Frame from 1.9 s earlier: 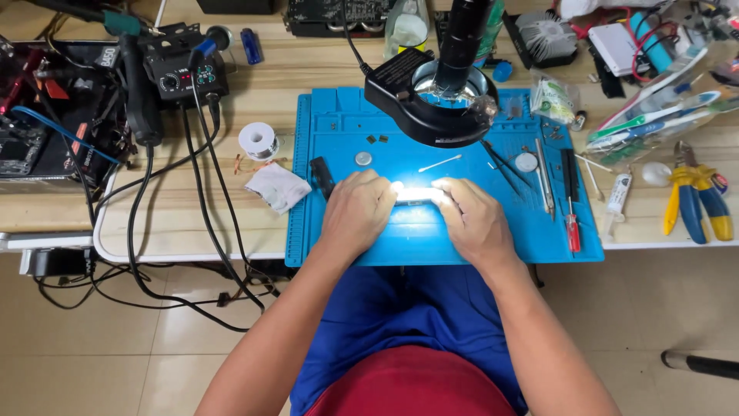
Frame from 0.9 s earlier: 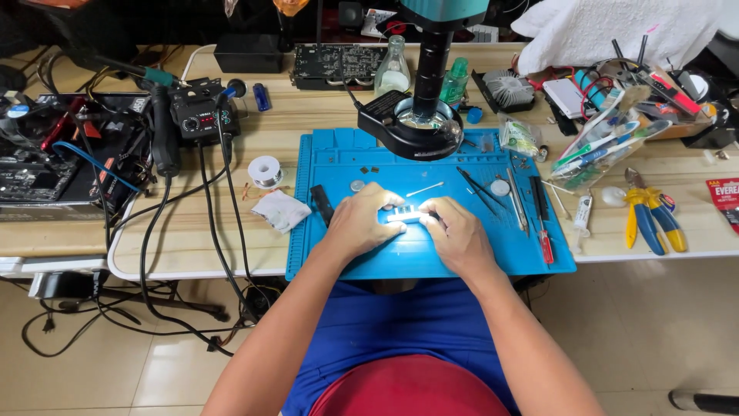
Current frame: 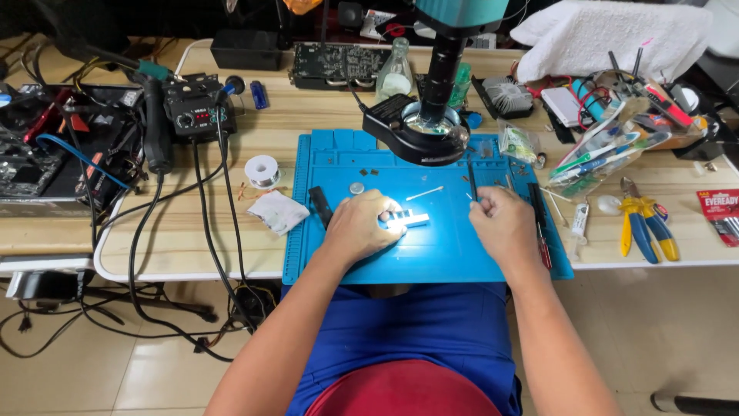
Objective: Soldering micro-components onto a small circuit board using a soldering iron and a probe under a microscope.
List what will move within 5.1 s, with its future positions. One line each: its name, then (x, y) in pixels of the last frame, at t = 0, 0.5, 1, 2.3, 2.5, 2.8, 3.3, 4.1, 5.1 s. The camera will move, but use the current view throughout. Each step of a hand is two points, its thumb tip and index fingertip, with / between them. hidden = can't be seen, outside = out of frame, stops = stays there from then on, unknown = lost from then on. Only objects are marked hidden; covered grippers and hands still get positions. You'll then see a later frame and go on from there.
black tweezers: (472, 185) (451, 205) (451, 211) (452, 208) (453, 209) (451, 208) (453, 208) (453, 207) (475, 207)
left hand: (399, 230)/(398, 215) (394, 219)/(392, 220) (391, 216)/(385, 219) (394, 213)/(386, 222) (394, 214)/(385, 222) (394, 214)/(385, 222) (393, 213)/(387, 222) (394, 213)/(387, 222) (392, 232)/(388, 225)
right hand: (474, 207)/(477, 199) (431, 213)/(433, 205) (430, 218)/(433, 209) (428, 214)/(428, 209) (428, 214)/(429, 210) (428, 215)/(427, 210) (428, 214)/(428, 209) (431, 213)/(430, 207) (450, 202)/(453, 192)

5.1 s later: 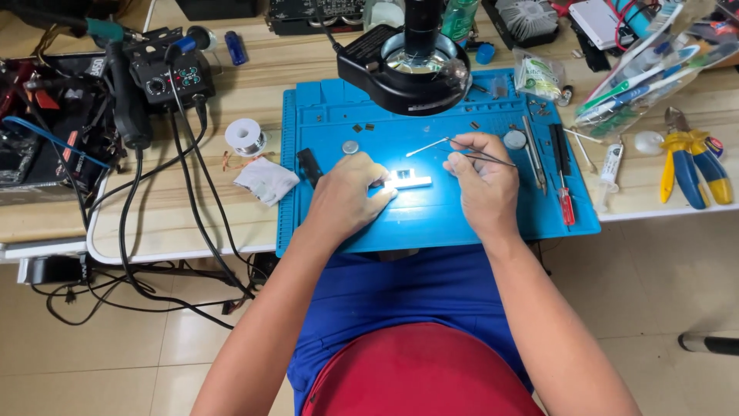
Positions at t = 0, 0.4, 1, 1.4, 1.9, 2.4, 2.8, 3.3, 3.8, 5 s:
small white circuit board with metal ports: (406, 181) (407, 180) (404, 181) (405, 181) (409, 179) (409, 179) (412, 174) (408, 163) stops
black tweezers: (483, 157) (476, 157) (442, 194) (432, 196) (439, 191) (448, 178) (491, 200) (455, 211) (492, 212) (454, 201)
left hand: (389, 192)/(385, 184) (390, 190)/(381, 190) (398, 196)/(395, 178) (397, 194)/(395, 181) (402, 192)/(397, 179) (404, 189)/(398, 183) (394, 179)/(376, 197) (394, 161)/(389, 169) (391, 159)/(389, 163) (399, 169)/(384, 188)
right hand: (454, 154)/(458, 141) (447, 157)/(452, 145) (414, 185)/(420, 185) (412, 188)/(419, 191) (421, 188)/(427, 185) (429, 179)/(431, 174) (458, 187)/(460, 185) (431, 205)/(440, 205) (471, 198)/(468, 181) (436, 200)/(436, 206)

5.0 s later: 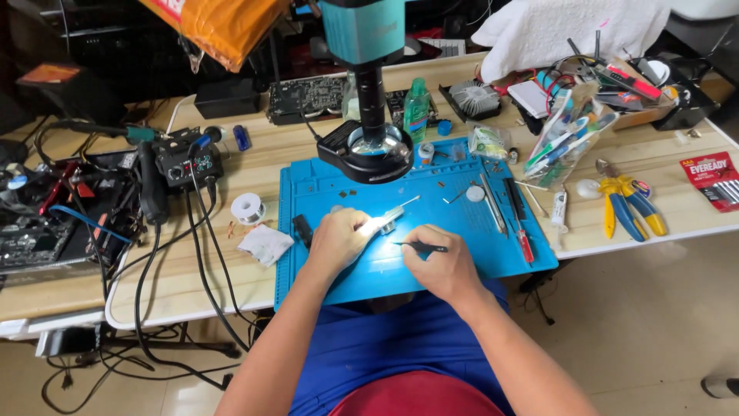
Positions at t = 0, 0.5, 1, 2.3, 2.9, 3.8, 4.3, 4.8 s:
black tweezers: (421, 247) (434, 240) (429, 227) (417, 221) stops
left hand: (376, 225)/(364, 242) (375, 228)/(355, 245) (376, 226)/(355, 248) (378, 145)/(340, 102) (386, 124)/(357, 101) (381, 117)/(359, 96) (380, 117)/(359, 96) (339, 218)/(335, 201)
right hand: (406, 248)/(407, 253) (418, 243)/(418, 242) (418, 215)/(407, 204) (400, 216)/(396, 208) stops

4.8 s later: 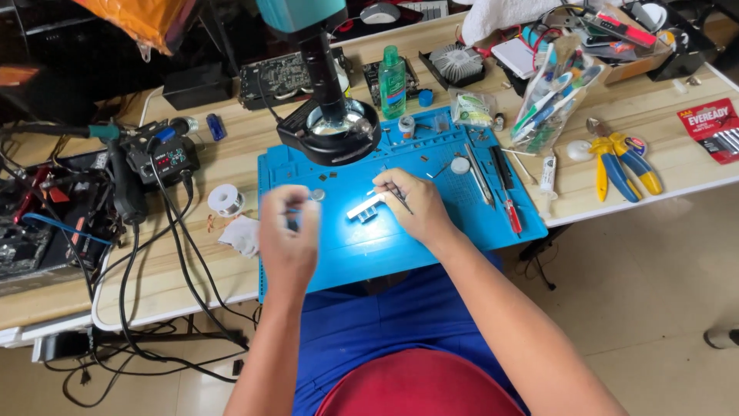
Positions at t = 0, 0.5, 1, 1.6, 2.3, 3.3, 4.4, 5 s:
black tweezers: (398, 198) (395, 199) (422, 212) (401, 223) (398, 230) (385, 231) (383, 227) (380, 225)
left hand: (310, 204)/(304, 187) (351, 219)/(355, 206) (354, 220)/(353, 218) (354, 219)/(341, 233) (359, 228)/(350, 236) (358, 227)/(353, 215) (363, 223)/(349, 230) (362, 220)/(353, 224)
right hand: (381, 194)/(373, 186) (375, 194)/(367, 187) (401, 206)/(394, 188) (378, 220)/(381, 214) (376, 226)/(384, 223) (375, 224)/(379, 226) (379, 221)/(380, 226) (377, 219)/(376, 220)

